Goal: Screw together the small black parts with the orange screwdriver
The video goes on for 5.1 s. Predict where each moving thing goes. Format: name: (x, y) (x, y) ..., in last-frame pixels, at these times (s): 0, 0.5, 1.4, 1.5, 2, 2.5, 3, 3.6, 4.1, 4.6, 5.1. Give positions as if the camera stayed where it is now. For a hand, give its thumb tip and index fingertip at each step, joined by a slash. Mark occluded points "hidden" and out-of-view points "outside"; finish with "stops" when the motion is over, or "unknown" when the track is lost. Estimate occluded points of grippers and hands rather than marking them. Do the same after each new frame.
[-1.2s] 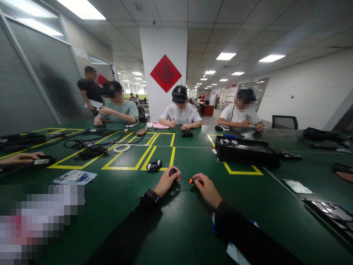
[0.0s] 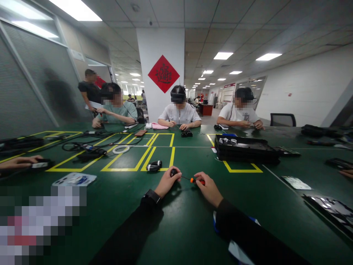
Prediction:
left hand: (181, 173)/(180, 173) (181, 173)/(180, 173) (181, 174)/(180, 173) (181, 174)/(180, 173) (181, 173)/(180, 173) (181, 173)/(180, 172) (183, 175)/(180, 173) (181, 173)/(178, 170) (181, 173)/(179, 172) (181, 172)/(181, 172) (172, 166)/(179, 171)

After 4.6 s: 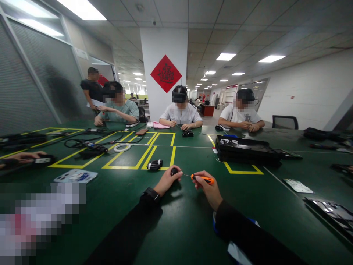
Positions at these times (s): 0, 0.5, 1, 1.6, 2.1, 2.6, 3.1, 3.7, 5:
left hand: (181, 172)/(181, 171) (173, 165)/(180, 170) (173, 166)/(180, 170) (179, 171)/(180, 171) (177, 169)/(180, 170) (176, 168)/(178, 170) (174, 165)/(179, 171) (180, 170)/(179, 171) (180, 173)/(180, 171)
right hand: (198, 177)/(195, 176) (196, 180)/(195, 178) (196, 180)/(195, 178) (196, 180)/(195, 178) (200, 175)/(196, 176) (203, 173)/(199, 175) (199, 176)/(196, 176) (194, 184)/(192, 182) (194, 184)/(193, 181)

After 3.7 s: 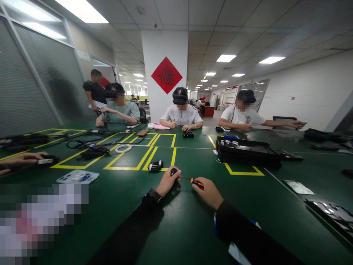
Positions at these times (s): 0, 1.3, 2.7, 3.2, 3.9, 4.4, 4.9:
left hand: (181, 171)/(179, 172) (180, 174)/(180, 172) (182, 174)/(180, 173) (181, 173)/(181, 173) (173, 166)/(180, 172) (181, 172)/(181, 173) (182, 174)/(181, 174)

